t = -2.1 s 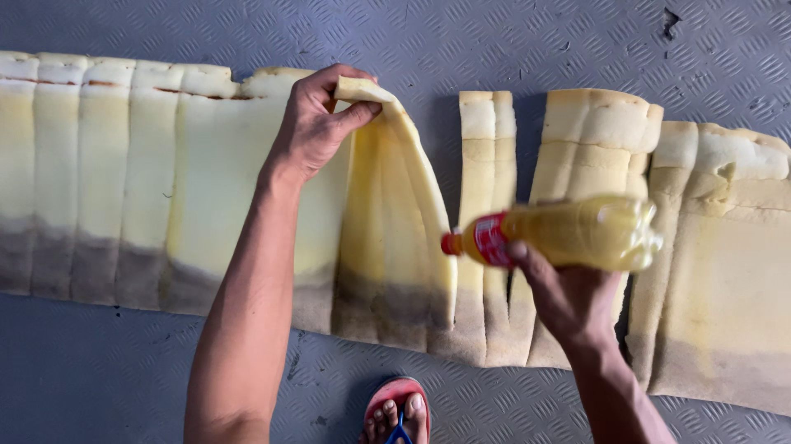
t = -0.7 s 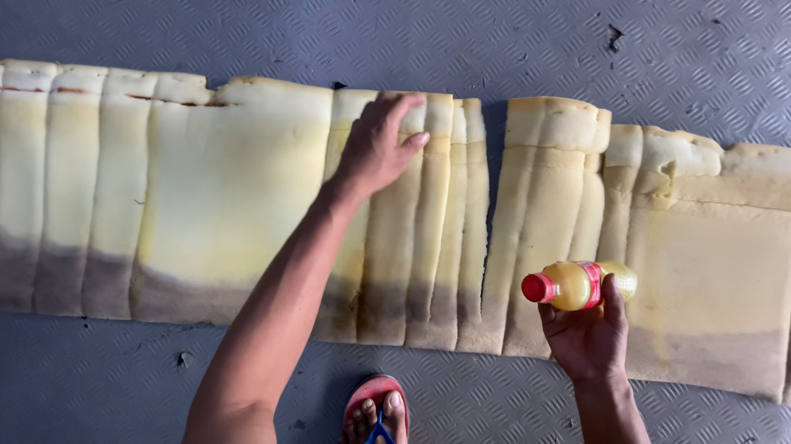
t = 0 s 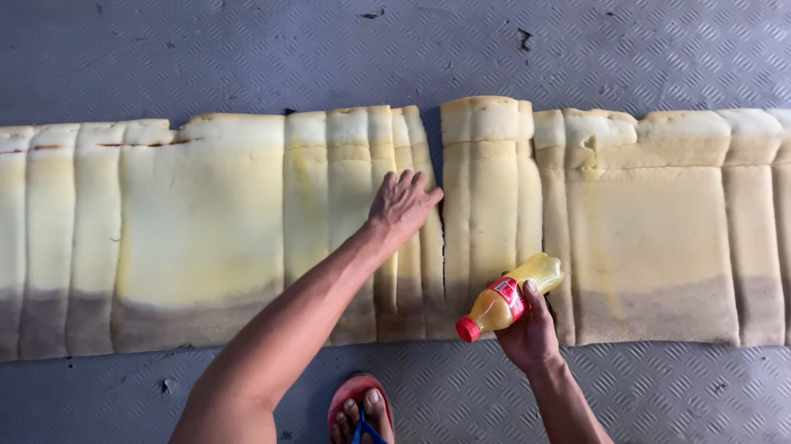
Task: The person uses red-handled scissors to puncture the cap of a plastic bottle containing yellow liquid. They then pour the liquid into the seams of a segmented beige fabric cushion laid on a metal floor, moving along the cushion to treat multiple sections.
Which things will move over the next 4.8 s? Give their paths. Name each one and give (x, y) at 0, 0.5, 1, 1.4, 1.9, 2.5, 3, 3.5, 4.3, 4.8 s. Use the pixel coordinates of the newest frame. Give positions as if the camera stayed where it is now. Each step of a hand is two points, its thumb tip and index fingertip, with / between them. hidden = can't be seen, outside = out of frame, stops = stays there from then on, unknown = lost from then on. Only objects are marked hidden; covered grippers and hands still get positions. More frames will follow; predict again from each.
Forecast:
plastic bottle of yellow liquid with red cap: (510, 297) (508, 300) (513, 297) (524, 290) (642, 251) (684, 199) (671, 177) (687, 162) (666, 201) (657, 214)
long segmented beige foam cushion: (408, 228) (429, 229) (430, 229) (434, 229) (431, 229) (438, 226) (443, 231) stops
left hand: (410, 203)/(431, 191) (430, 180)/(442, 182) (450, 205)/(435, 155) (472, 173)/(423, 123) (442, 172)/(433, 136) (446, 140)/(456, 106) (456, 147)/(479, 124) (461, 150)/(479, 122) (453, 142)/(472, 116) (453, 144)/(474, 118)
right hand: (532, 282)/(506, 277) (530, 282)/(501, 279) (535, 279)/(507, 276) (553, 283)/(519, 272) (664, 256)/(639, 228) (671, 191)/(698, 172) (713, 176)/(670, 152) (703, 167)/(677, 148) (670, 212)/(680, 182) (660, 228)/(676, 194)

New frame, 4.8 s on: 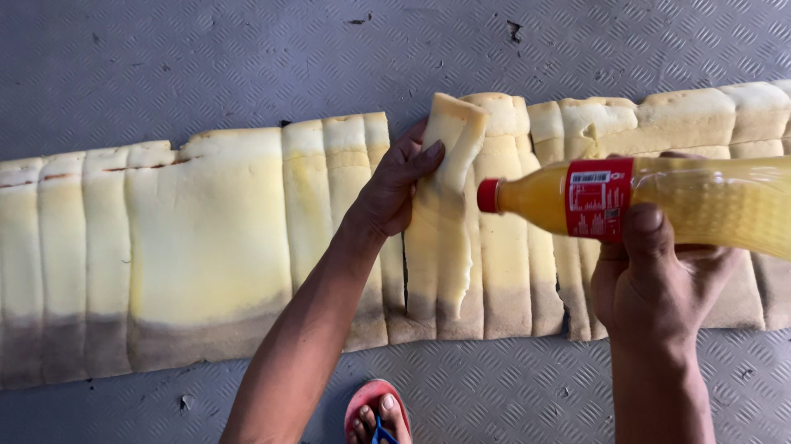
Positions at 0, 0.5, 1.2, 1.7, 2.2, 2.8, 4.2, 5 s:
plastic bottle of yellow liquid with red cap: (643, 201) (665, 193) (609, 222) (597, 237) (562, 208) (565, 212) (566, 216) (619, 238)
long segmented beige foam cushion: (436, 228) (435, 229) (425, 224) (420, 234) (420, 237) (420, 236) (412, 226) (417, 216)
left hand: (437, 144)/(458, 116) (436, 146)/(457, 115) (412, 163)/(420, 134) (417, 224)/(428, 205) (419, 222)/(433, 199) (424, 215)/(437, 189) (412, 206)/(424, 179) (400, 140)/(417, 141)
right hand: (645, 215)/(661, 179) (665, 197)/(686, 177) (639, 220)/(604, 206) (619, 236)/(591, 217) (550, 221)/(562, 188) (542, 226)/(566, 191) (561, 219)/(561, 200) (624, 243)/(615, 215)

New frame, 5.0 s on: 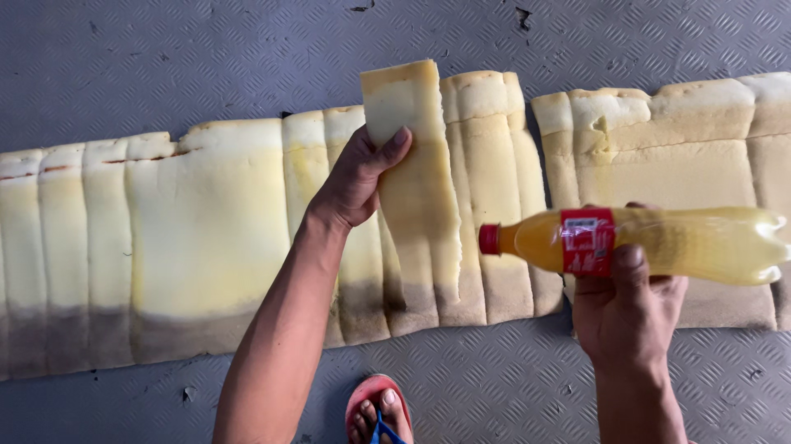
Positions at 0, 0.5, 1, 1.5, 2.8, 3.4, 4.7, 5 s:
plastic bottle of yellow liquid with red cap: (633, 243) (652, 151) (637, 189) (596, 244) (559, 247) (562, 260) (610, 247) (703, 241)
long segmented beige foam cushion: (420, 216) (419, 219) (418, 218) (420, 221) (421, 234) (421, 231) (428, 231) (450, 233)
left hand: (402, 137)/(420, 137) (416, 159)/(437, 155) (411, 152)/(432, 150) (415, 165)/(410, 169) (417, 251)/(430, 222) (415, 244)/(427, 216) (405, 207)/(419, 184) (455, 216)/(460, 186)
right hand: (639, 250)/(630, 218) (658, 175)/(662, 126) (620, 209)/(630, 169) (593, 246)/(589, 224) (548, 260)/(551, 228) (550, 277)/(552, 237) (614, 255)/(598, 227) (731, 253)/(701, 227)

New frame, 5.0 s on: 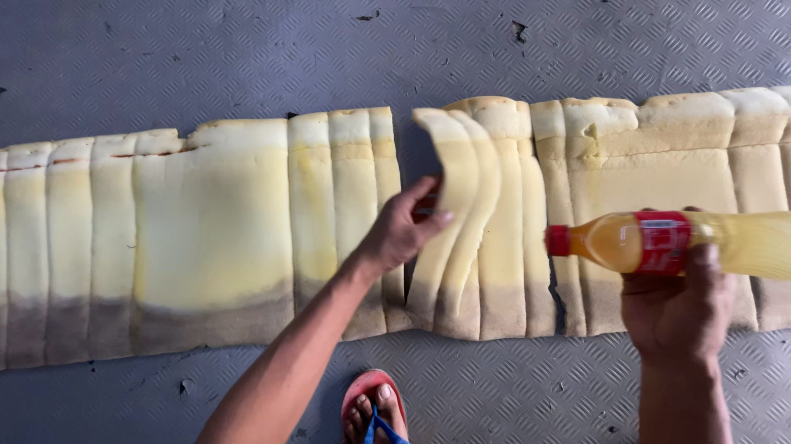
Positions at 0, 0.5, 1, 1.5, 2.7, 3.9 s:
plastic bottle of yellow liquid with red cap: (686, 243) (701, 213) (573, 158) (362, 264) (341, 273) (416, 231)
long segmented beige foam cushion: (447, 234) (450, 223) (450, 235) (396, 212) stops
left hand: (453, 218)/(458, 189) (502, 256)/(516, 230) (551, 291)/(552, 244) (575, 297)/(572, 245) (581, 300)/(574, 243) (563, 292)/(565, 248)
right hand: (711, 254)/(684, 230) (721, 228)/(733, 185) (512, 206)/(541, 140) (364, 297)/(358, 244) (358, 304)/(342, 251) (423, 260)/(408, 213)

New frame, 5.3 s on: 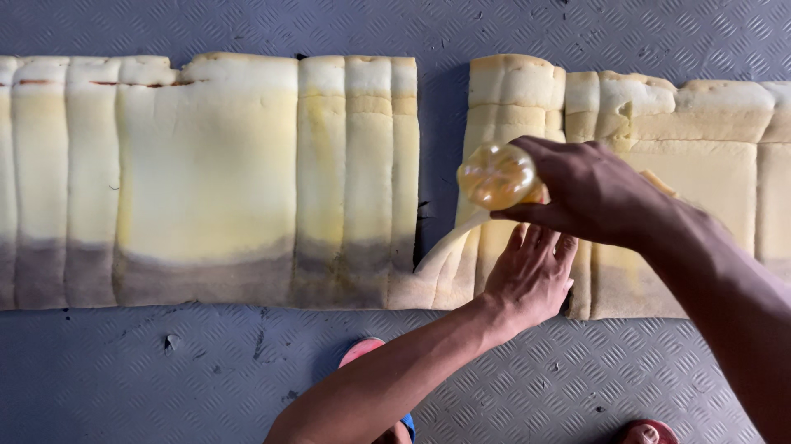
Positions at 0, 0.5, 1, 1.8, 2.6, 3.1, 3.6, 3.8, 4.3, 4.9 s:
plastic bottle of yellow liquid with red cap: (502, 178) (520, 171) (546, 163) (512, 153) (432, 207) (502, 196) (502, 266) (500, 250) (497, 254) (494, 211)
left hand: (568, 281)/(575, 217) (560, 280)/(574, 217) (446, 260)/(426, 230) (425, 279)/(414, 267) (405, 281)/(395, 266) (382, 267)/(400, 257) (381, 265)/(405, 254) (385, 267)/(410, 253) (383, 265)/(405, 250) (382, 265)/(405, 250)
right hand: (491, 216)/(489, 171) (510, 213)/(507, 169) (527, 207)/(531, 162) (482, 208)/(483, 160) (430, 250)/(429, 200) (471, 207)/(484, 189) (481, 265)/(498, 244) (484, 246)/(499, 230) (468, 255)/(490, 231) (466, 215)/(491, 194)

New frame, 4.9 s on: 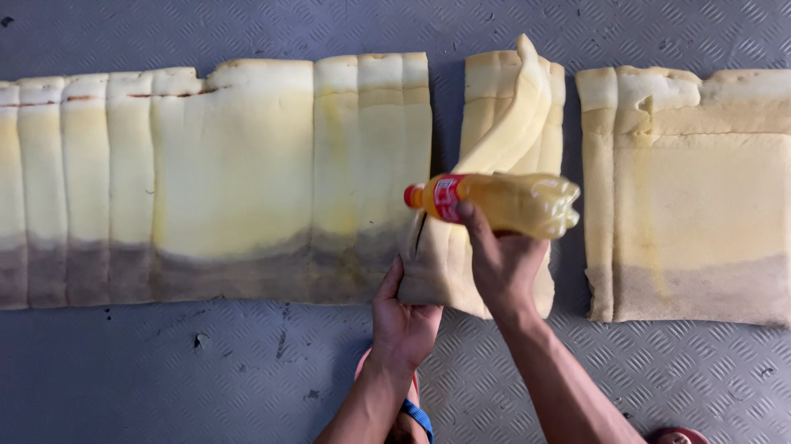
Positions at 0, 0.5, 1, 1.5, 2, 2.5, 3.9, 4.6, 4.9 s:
plastic bottle of yellow liquid with red cap: (494, 202) (537, 205) (502, 230) (510, 234) (503, 250) (528, 205) (416, 248) (493, 135) (596, 90)
left hand: (391, 261)/(414, 247) (431, 266)/(425, 251) (405, 262)/(425, 249) (400, 262)/(425, 251) (400, 262)/(424, 249) (413, 261)/(425, 252) (443, 273)/(432, 254) (433, 281)/(430, 274) (441, 308)/(432, 308)
right hand: (465, 208)/(492, 186) (503, 214)/(531, 184) (467, 240)/(494, 207) (478, 242)/(505, 216) (474, 260)/(494, 226) (495, 209)/(529, 178) (425, 254)/(413, 213) (483, 159)/(496, 116) (548, 132)/(570, 89)

